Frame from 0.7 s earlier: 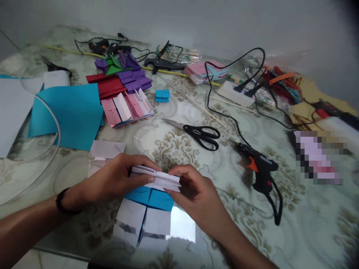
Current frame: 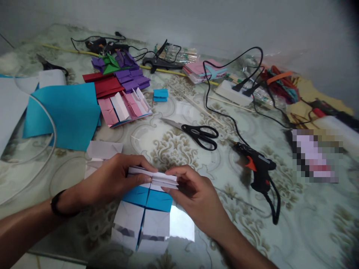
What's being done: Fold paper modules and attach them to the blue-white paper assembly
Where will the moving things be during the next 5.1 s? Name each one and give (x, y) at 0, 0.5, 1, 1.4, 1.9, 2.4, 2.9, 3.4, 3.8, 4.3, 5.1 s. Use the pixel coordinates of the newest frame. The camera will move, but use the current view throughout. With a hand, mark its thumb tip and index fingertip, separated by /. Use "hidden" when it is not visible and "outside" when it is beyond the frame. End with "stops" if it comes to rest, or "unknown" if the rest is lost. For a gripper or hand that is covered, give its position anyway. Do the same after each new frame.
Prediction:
blue and white folded paper assembly: (146, 208) (146, 206) (147, 209) (147, 210) (147, 210) (145, 210) (140, 214) stops
left hand: (152, 176)/(157, 177) (151, 176)/(157, 174) (153, 189)/(162, 172) (155, 186)/(161, 176) (154, 178)/(158, 171) (155, 186)/(156, 185) (148, 173)/(156, 179) (149, 183)/(156, 181) (150, 181)/(153, 177) (149, 184)/(149, 180) (150, 178)/(153, 177)
right hand: (165, 185)/(164, 177) (165, 183)/(162, 173) (168, 190)/(164, 175) (168, 189)/(164, 174) (166, 188)/(166, 181) (165, 184)/(164, 184) (166, 183)/(161, 182) (162, 183)/(158, 181) (161, 184)/(157, 180) (160, 184)/(158, 182) (163, 176)/(159, 177)

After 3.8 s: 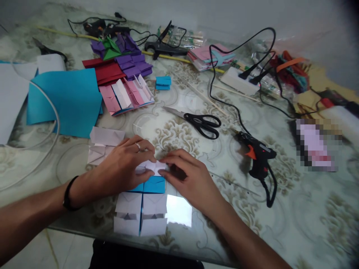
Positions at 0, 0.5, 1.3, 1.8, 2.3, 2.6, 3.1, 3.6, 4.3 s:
black hot glue gun with orange trigger: (259, 152) (259, 152) (259, 152) (259, 152) (295, 154) outside (242, 184) (191, 185) (189, 187)
left hand: (152, 167)/(155, 163) (151, 169)/(151, 166) (152, 163)/(155, 162) (147, 160)/(152, 162) (150, 162)/(157, 160) (151, 162)/(155, 163) (157, 165)/(156, 165) (153, 158)/(156, 163) (152, 159)/(157, 164)
right hand: (162, 169)/(159, 165) (161, 169)/(159, 167) (165, 162)/(161, 162) (260, 156)/(267, 160) (264, 160)/(271, 162) (281, 165)/(318, 161) (206, 182)/(209, 186) (177, 185)/(185, 192) (173, 184)/(182, 192)

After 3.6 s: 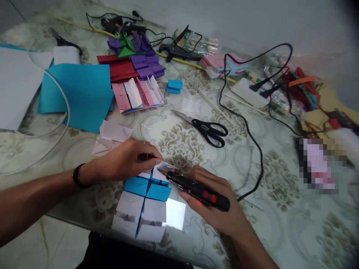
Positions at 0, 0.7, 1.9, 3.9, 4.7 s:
black hot glue gun with orange trigger: (197, 191) (194, 192) (209, 192) (265, 163) (247, 166)
left hand: (159, 160)/(162, 165) (159, 161)/(163, 166) (159, 160)/(162, 165) (156, 169)/(163, 167) (161, 172)/(161, 174)
right hand: (181, 189)/(189, 196) (177, 188)/(186, 196) (190, 187)/(199, 198) (239, 162)/(260, 168) (165, 174)/(169, 178)

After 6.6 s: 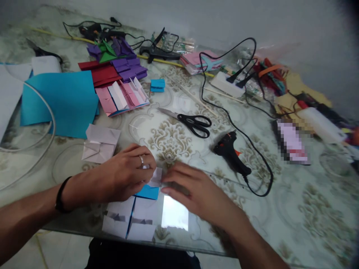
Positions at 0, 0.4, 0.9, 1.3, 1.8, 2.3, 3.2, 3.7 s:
black hot glue gun with orange trigger: (229, 151) (228, 149) (261, 144) (193, 177) (180, 182) (181, 183) (194, 180) (197, 182)
left hand: (146, 176)/(145, 185) (147, 180)/(148, 190) (145, 181)/(152, 175) (143, 184)/(153, 172) (138, 184)/(147, 169) (140, 184)/(147, 169) (142, 182)/(146, 172) (143, 183)/(145, 173)
right hand: (163, 186)/(164, 185) (222, 153)/(233, 149) (242, 151)/(238, 155) (181, 180)/(191, 187) (170, 185)/(185, 192) (169, 185)/(187, 192) (182, 183)/(194, 191) (188, 185)/(197, 191)

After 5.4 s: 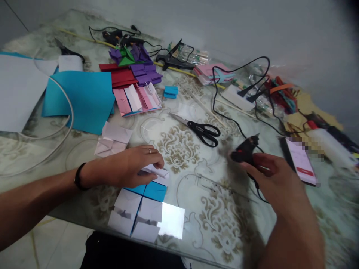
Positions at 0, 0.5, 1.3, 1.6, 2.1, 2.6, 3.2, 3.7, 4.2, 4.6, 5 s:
black hot glue gun with orange trigger: (247, 152) (237, 156) stops
left hand: (151, 173)/(159, 173) (155, 174)/(160, 174) (154, 171)/(163, 171) (152, 172)/(164, 168) (152, 175)/(160, 168) (151, 173)/(166, 162) (148, 173)/(165, 162) (148, 172)/(160, 168) stops
right hand: (242, 161)/(252, 159) (177, 192)/(157, 184) (180, 188)/(168, 182) (182, 177)/(183, 183) (168, 173)/(165, 178) (176, 166)/(177, 174) (158, 167)/(156, 168) (157, 170)/(160, 169) (173, 161)/(172, 167) (160, 172)/(160, 172) (168, 164)/(164, 169)

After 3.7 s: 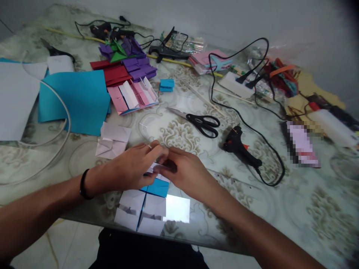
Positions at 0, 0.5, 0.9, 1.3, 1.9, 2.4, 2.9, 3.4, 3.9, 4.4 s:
left hand: (150, 169)/(161, 164) (150, 171)/(161, 163) (150, 171)/(159, 165) (150, 171)/(160, 164) (154, 171)/(163, 170) (155, 171)/(167, 181) (154, 171)/(170, 180) (155, 172)/(170, 180) (162, 177)/(169, 175) (162, 170)/(165, 172)
right hand: (158, 166)/(161, 165) (174, 156)/(174, 163) (162, 168)/(162, 168) (169, 160)/(166, 165) (173, 167)/(173, 173) (171, 173)/(170, 176) (181, 170)/(182, 177) (175, 173)/(175, 181) (198, 154)/(202, 157) (171, 173)/(171, 175)

